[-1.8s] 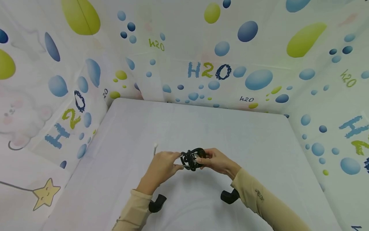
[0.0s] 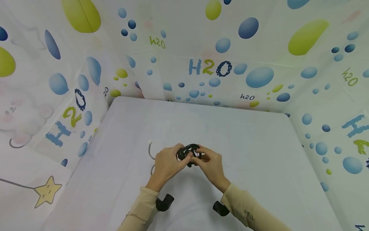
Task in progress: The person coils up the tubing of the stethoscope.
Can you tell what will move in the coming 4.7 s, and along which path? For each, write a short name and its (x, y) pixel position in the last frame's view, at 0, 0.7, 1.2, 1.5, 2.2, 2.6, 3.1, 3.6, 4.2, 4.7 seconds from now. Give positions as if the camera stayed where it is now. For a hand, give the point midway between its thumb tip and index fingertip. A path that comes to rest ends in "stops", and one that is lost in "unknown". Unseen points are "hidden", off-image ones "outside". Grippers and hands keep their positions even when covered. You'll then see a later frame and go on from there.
right hand: (188, 155) (188, 160) (192, 162) (193, 162) (189, 157) (191, 158) (188, 160) (190, 159) (189, 158) (188, 161)

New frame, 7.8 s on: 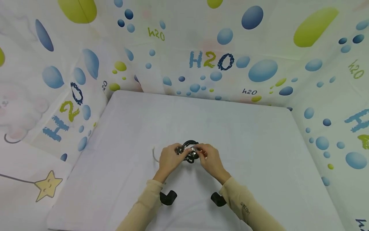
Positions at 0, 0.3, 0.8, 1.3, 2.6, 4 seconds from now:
left hand: (184, 150) (184, 150) (182, 153) (182, 153) (184, 158) (187, 160)

